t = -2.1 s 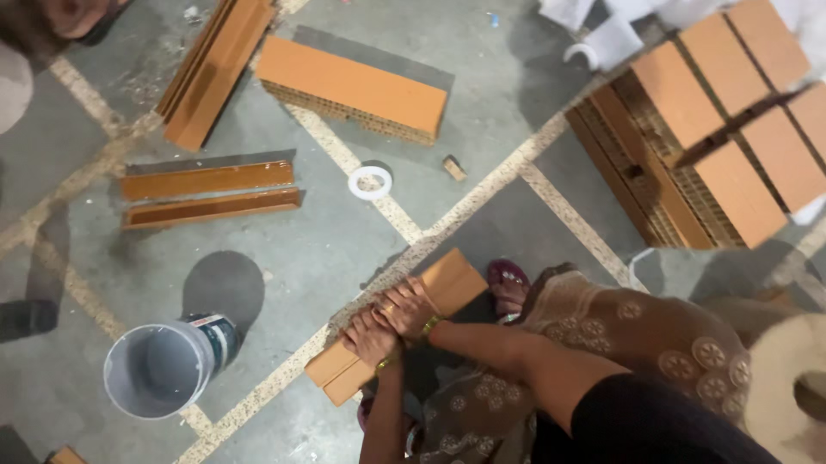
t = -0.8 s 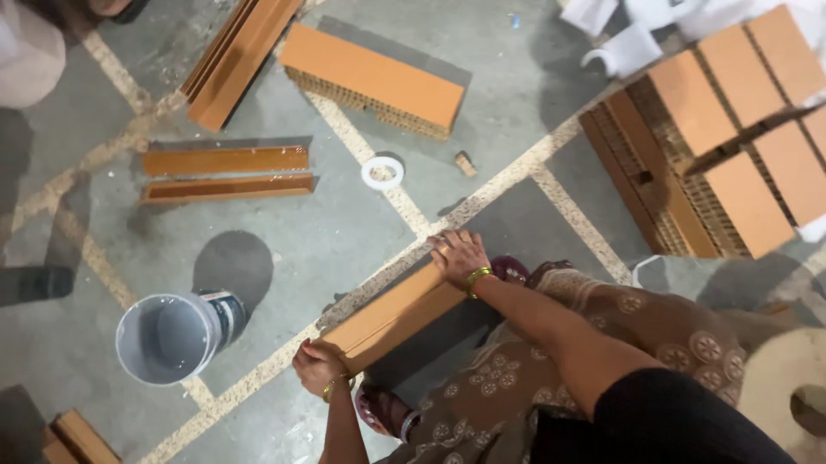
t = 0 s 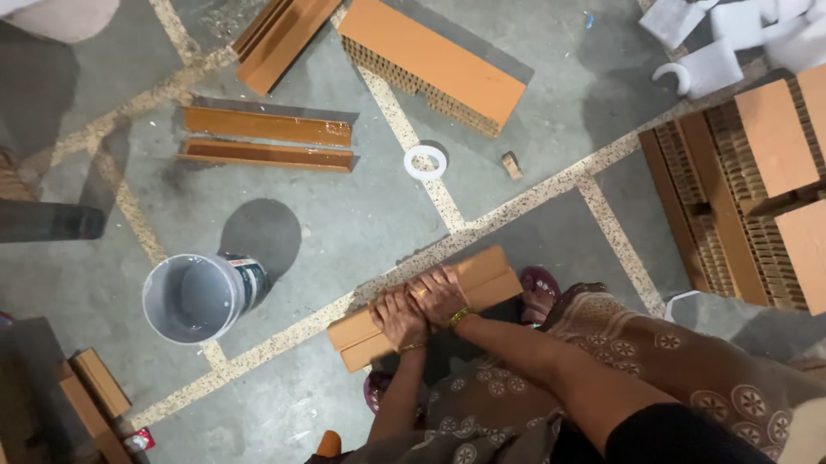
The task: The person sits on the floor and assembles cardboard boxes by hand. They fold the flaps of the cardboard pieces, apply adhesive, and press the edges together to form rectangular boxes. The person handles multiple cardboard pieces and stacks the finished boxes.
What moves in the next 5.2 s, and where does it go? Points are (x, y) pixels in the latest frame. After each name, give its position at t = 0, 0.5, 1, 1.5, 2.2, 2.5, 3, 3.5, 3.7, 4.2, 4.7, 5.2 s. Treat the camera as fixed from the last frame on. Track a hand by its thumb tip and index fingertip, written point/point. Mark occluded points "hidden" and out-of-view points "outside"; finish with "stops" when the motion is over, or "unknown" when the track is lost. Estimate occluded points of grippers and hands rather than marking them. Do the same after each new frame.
honeycomb cardboard block with edge strips: (423, 307) (419, 307) (418, 313) (410, 299) (407, 303) (381, 311) (327, 268) (386, 254) (401, 276) (616, 111) outside outside
left hand: (409, 294)/(401, 284) (366, 309)/(354, 302) (324, 330)/(323, 322) (382, 291)/(366, 278) (367, 315)/(347, 307) (286, 365)/(304, 366) (224, 360)/(231, 325) (227, 322)/(242, 274) (245, 321)/(268, 284) (514, 270)/(481, 176) (317, 308)/(312, 288) (262, 323)/(257, 310)
right hand: (415, 297)/(410, 281) (447, 278)/(442, 260) (480, 254)/(480, 248) (450, 262)/(437, 250) (439, 271)/(431, 252) (464, 242)/(473, 234) (439, 166)/(420, 153) (557, 249)/(548, 158) (552, 279)/(544, 208) (723, 302)/(676, 249) outside outside

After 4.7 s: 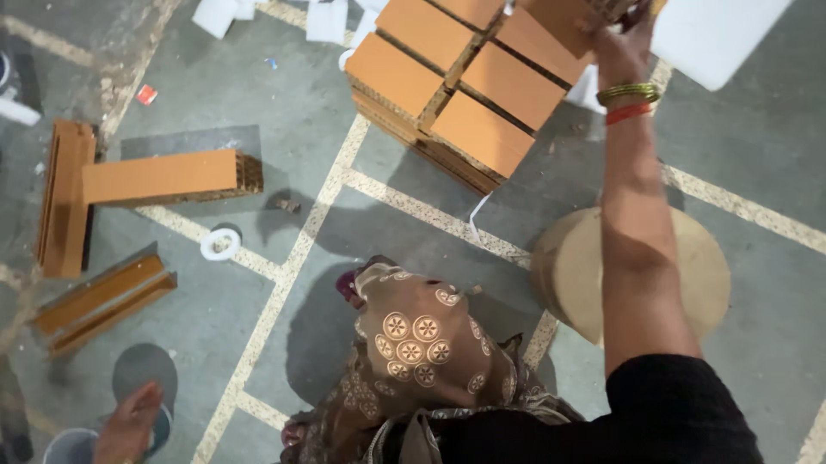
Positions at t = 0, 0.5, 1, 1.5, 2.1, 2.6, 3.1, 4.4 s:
honeycomb cardboard block with edge strips: (583, 18) (578, 27) (591, 35) (584, 42) (592, 35) (594, 1) (594, 1) hidden
folded cardboard edge strip: (114, 316) (114, 316) (114, 316) (114, 316) (114, 316) (114, 316) (114, 316) (118, 286)
left hand: (212, 396)/(209, 383) (198, 429)/(198, 421) (193, 446)/(193, 440) (192, 443)/(193, 438) (189, 437)/(189, 437) (212, 417)/(204, 410) (236, 421)/(226, 407) (259, 440)/(251, 422)
right hand: (590, 24)/outside (585, 59)/outside (579, 70)/(653, 13) (581, 50)/(642, 10) (588, 62)/outside (605, 41)/outside unknown

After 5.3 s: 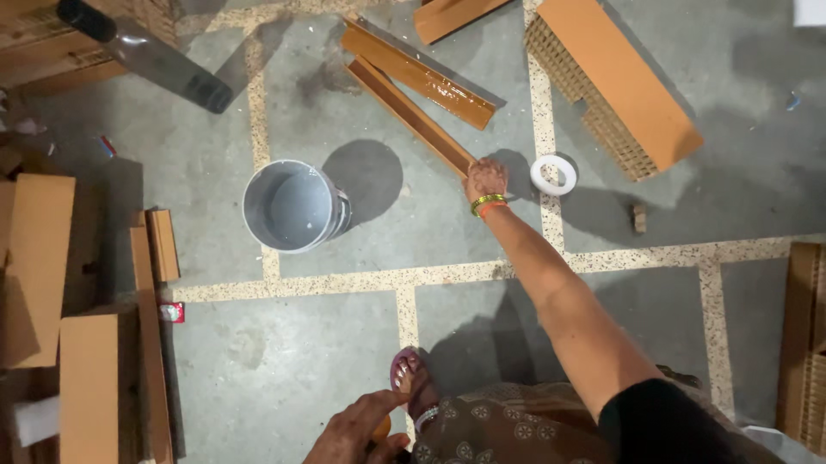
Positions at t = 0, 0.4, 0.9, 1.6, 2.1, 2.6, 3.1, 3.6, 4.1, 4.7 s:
folded cardboard edge strip: (413, 119) (422, 173) (363, 348) outside outside outside (346, 458) outside outside outside
left hand: (402, 435)/(403, 389) (398, 428)/(392, 376) (384, 394)/(359, 324) outside/(354, 389) outside/(407, 436) outside/(440, 451) outside outside outside outside
right hand: (463, 181)/(473, 172) (464, 226)/(466, 224) (525, 388)/(533, 374) outside outside/(631, 448) outside/(498, 423) outside/(495, 445) outside outside outside

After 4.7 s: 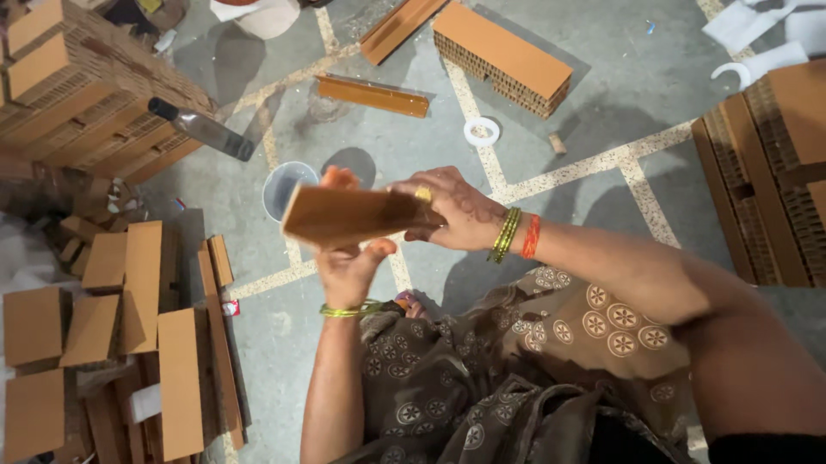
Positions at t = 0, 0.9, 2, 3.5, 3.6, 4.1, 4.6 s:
folded cardboard edge strip: (355, 214) (372, 203) (359, 209) (264, 184) (263, 175) (224, 227) (214, 193)
left hand: (397, 247)/(341, 181) (397, 222)/(365, 182) (339, 228)/(310, 198) (393, 208)/(378, 194) (385, 207)/(370, 186) (404, 237)/(381, 196) (368, 217)/(355, 200)
right hand: (408, 238)/(386, 185) (405, 236)/(398, 196) (409, 234)/(390, 183) (405, 221)/(403, 204) (400, 229)/(390, 190) (417, 236)/(406, 199) (414, 246)/(401, 190)

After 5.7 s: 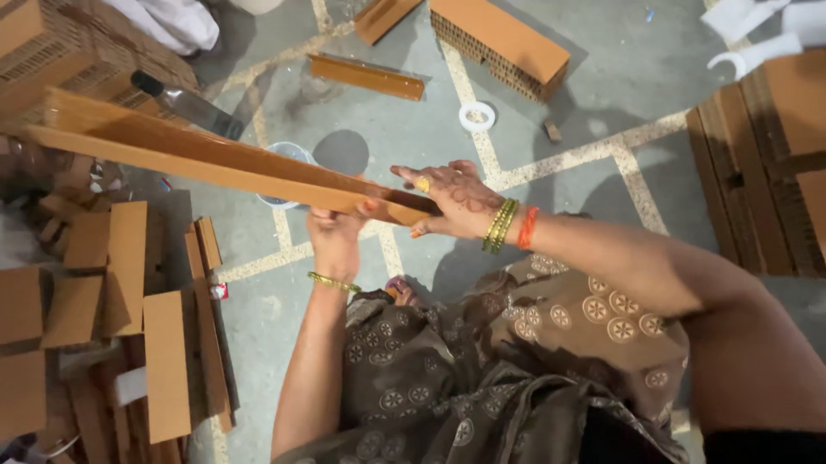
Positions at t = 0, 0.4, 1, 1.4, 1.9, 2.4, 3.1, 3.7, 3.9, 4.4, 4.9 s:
folded cardboard edge strip: (239, 168) (270, 207) (302, 194) (324, 200) (343, 185) (358, 203) (342, 213) (336, 192) (302, 192) (248, 196) (251, 193)
left hand: (369, 201)/(352, 186) (332, 211)/(307, 179) (372, 193)/(360, 171) (347, 201)/(323, 179) (376, 199)/(344, 164) (376, 214)/(352, 190) (307, 228)/(285, 194) (385, 201)/(372, 191) (348, 198)/(338, 175) (367, 207)/(347, 183) (324, 197)/(303, 176)
right hand: (412, 234)/(394, 175) (419, 229)/(399, 181) (413, 220)/(394, 161) (414, 229)/(396, 173) (413, 216)/(402, 183) (390, 232)/(382, 197) (413, 248)/(391, 203) (407, 218)/(393, 201) (411, 240)/(390, 167) (416, 230)/(410, 195) (425, 234)/(404, 174)

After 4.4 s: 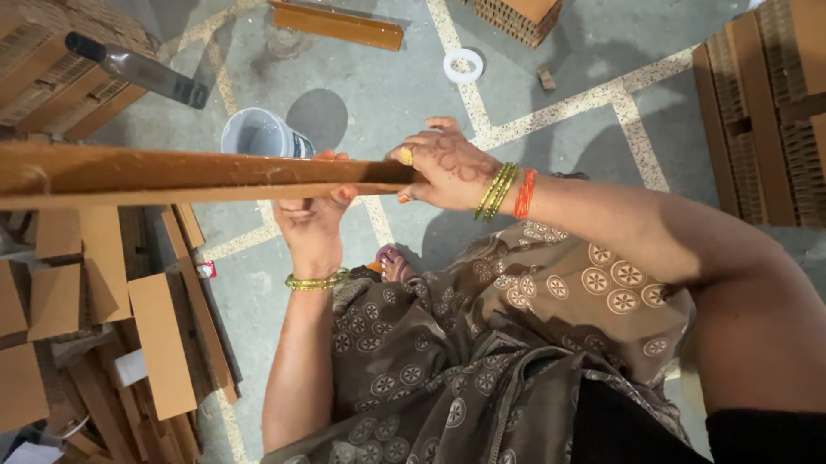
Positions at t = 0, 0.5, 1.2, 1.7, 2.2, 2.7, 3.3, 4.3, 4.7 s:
folded cardboard edge strip: (213, 177) (216, 173) (253, 129) (225, 189) (197, 185) (201, 138) (218, 135) (227, 205) (241, 209)
honeycomb cardboard block: (516, 17) (516, 17) (516, 17) (516, 17) outside outside (445, 115) (423, 195) (423, 195)
left hand: (345, 183)/(322, 157) (297, 174)/(273, 151) (364, 183)/(347, 170) (277, 213)/(286, 198) (302, 200)/(298, 194) (322, 189)/(309, 172) (351, 205)/(345, 189) (349, 182)/(330, 158) (358, 183)/(341, 163)
right hand: (402, 203)/(395, 166) (412, 207)/(386, 143) (405, 220)/(381, 161) (531, 80)/(532, 18) (522, 29)/outside (597, 87)/(617, 40) (526, 146)/(521, 94) (396, 162)/(382, 155) (415, 139)/(412, 129)

